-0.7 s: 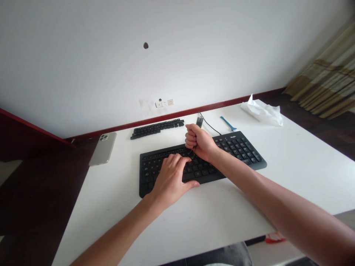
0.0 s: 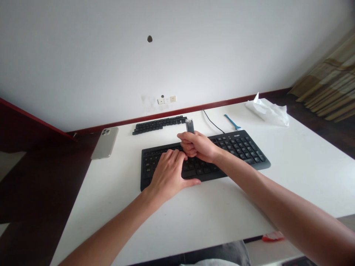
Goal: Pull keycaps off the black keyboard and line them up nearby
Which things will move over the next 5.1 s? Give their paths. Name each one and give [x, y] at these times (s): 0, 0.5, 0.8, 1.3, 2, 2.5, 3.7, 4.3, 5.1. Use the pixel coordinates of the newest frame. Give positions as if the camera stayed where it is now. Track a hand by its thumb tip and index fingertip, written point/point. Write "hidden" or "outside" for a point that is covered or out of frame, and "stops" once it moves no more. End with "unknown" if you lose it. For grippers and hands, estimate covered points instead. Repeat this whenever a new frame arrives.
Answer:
black wire keycap puller: [190, 133] [203, 147] [200, 141] [207, 197] [207, 194] [204, 194] [210, 190] [206, 190] [195, 188]
left hand: [198, 181]/[187, 162] [196, 178]/[191, 162] [196, 177]/[190, 162] [193, 174]/[190, 168] [193, 174]/[196, 168] [194, 175]/[199, 172] [198, 177]/[203, 169] [198, 181]/[193, 151] [191, 177]/[195, 152]
right hand: [176, 136]/[193, 141] [197, 162]/[199, 161] [192, 151]/[200, 155] [235, 208]/[194, 201] [192, 130]/[194, 131] unknown

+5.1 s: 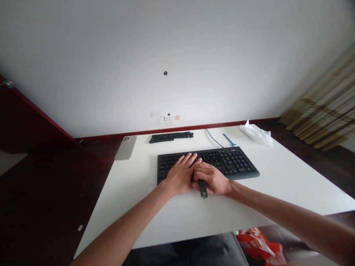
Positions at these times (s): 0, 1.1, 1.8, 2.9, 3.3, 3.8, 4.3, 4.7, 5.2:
black wire keycap puller: [202, 187] [204, 176] [211, 174] [218, 156] [220, 150] [220, 149] [219, 149] [217, 150] [216, 150]
small black keycap: hidden hidden hidden hidden hidden [203, 162] [181, 145] [174, 147] [174, 147]
left hand: [198, 180]/[202, 160] [208, 175]/[217, 164] [205, 172]/[216, 163] [207, 168]/[213, 162] [207, 171]/[209, 154] [203, 166]/[205, 163] [183, 149]/[184, 146] [178, 148]/[173, 147] [173, 147]/[173, 147]
right hand: [195, 185]/[197, 186] [192, 171]/[203, 178] [196, 166]/[206, 176] unknown

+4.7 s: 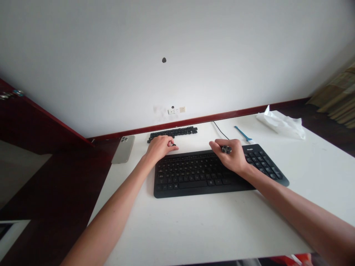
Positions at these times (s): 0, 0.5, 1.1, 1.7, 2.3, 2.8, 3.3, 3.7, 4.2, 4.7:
black wire keycap puller: [225, 150] [224, 150] [221, 150] [221, 150] [221, 150] [239, 137] [238, 136] [233, 140] [230, 141] [226, 143]
small black keycap: [174, 146] [174, 146] [175, 145] [177, 138] [176, 135] hidden hidden hidden hidden hidden
left hand: [178, 147]/[173, 146] [172, 146]/[173, 146] [174, 146]/[175, 147] [177, 138]/[177, 140] [177, 137]/[177, 136] [219, 192]/[216, 156] [218, 200]/[213, 156] [219, 197]/[211, 155] [216, 192]/[207, 170] [215, 191]/[208, 171]
right hand: [211, 143]/[227, 153] [211, 142]/[225, 153] [210, 144]/[225, 153] [210, 144]/[226, 152] [210, 144]/[225, 152] [221, 131]/[234, 144] [227, 128]/[239, 138] [222, 132]/[232, 142] [220, 133]/[231, 142] [216, 135]/[226, 145]

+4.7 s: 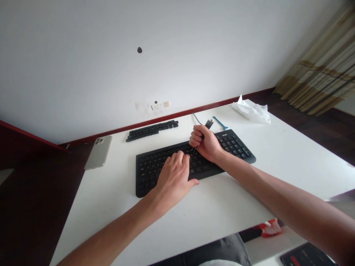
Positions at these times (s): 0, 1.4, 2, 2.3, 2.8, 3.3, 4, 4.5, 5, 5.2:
black wire keycap puller: [202, 134] [195, 141] [193, 162] [199, 163] [199, 193] [201, 192] [203, 193] [198, 175] [203, 178] [205, 178]
left hand: [197, 181]/[189, 163] [192, 179]/[189, 160] [192, 178]/[188, 167] [192, 179]/[186, 164] [187, 174]/[188, 150] [194, 175]/[191, 151] [193, 173]/[198, 155] [197, 168]/[208, 156] [196, 166]/[208, 154] [197, 164]/[209, 153]
right hand: [193, 127]/[203, 135] [181, 146]/[192, 154] [176, 158]/[188, 167] [181, 155]/[191, 168] [183, 183]/[187, 192] [187, 183]/[190, 193] [187, 183]/[191, 191] [183, 168]/[192, 177] [184, 165]/[191, 179] [186, 164]/[190, 177]

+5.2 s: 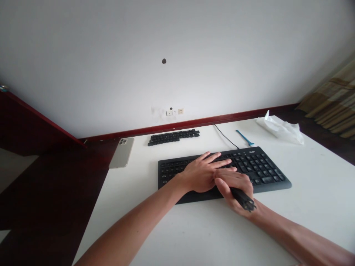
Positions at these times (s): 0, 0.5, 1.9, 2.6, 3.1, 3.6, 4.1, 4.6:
black wire keycap puller: [241, 197] [262, 199] [233, 143] [231, 144] [231, 144] [230, 144] [229, 144] [232, 142]
small black keycap: hidden hidden hidden [213, 170] [201, 154] [194, 149] [191, 149] [189, 149]
left hand: [223, 179]/[236, 169] [225, 176]/[231, 168] [206, 160]/[211, 163] [212, 173]/[216, 170] [203, 158]/[207, 154] [195, 151]/[200, 147] [190, 150]/[194, 149] [186, 150]/[190, 150]
right hand: [217, 179]/[222, 194] [237, 181]/[240, 194] [222, 138]/[224, 144] [220, 139]/[224, 145] [220, 140]/[223, 145] [219, 140]/[222, 146] [218, 141]/[222, 146] [220, 138]/[222, 144]

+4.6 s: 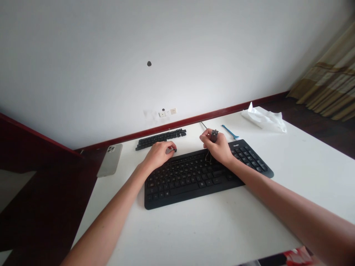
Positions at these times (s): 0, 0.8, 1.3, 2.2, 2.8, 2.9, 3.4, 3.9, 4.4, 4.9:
black wire keycap puller: [213, 139] [213, 138] [213, 138] [210, 139] [211, 139] [211, 139] [215, 137] [210, 142] [209, 141] [218, 131]
small black keycap: [175, 150] [170, 147] [170, 147] [168, 141] [168, 140] [168, 140] hidden hidden hidden hidden
left hand: [172, 151]/[177, 151] [168, 148]/[173, 149] [170, 148]/[171, 148] [169, 142]/[170, 142] [169, 142]/[170, 141] [169, 142]/[170, 141] [178, 141]/[177, 138] [198, 150]/[196, 148] [195, 148]/[194, 152] [208, 164]/[199, 139]
right hand: [201, 136]/[204, 141] [201, 135]/[204, 141] [201, 136]/[204, 142] [201, 136]/[203, 141] [201, 137]/[203, 141] [200, 136]/[203, 141] [203, 130]/[208, 141] [211, 126]/[203, 141] [212, 125]/[200, 143] [206, 127]/[210, 131]

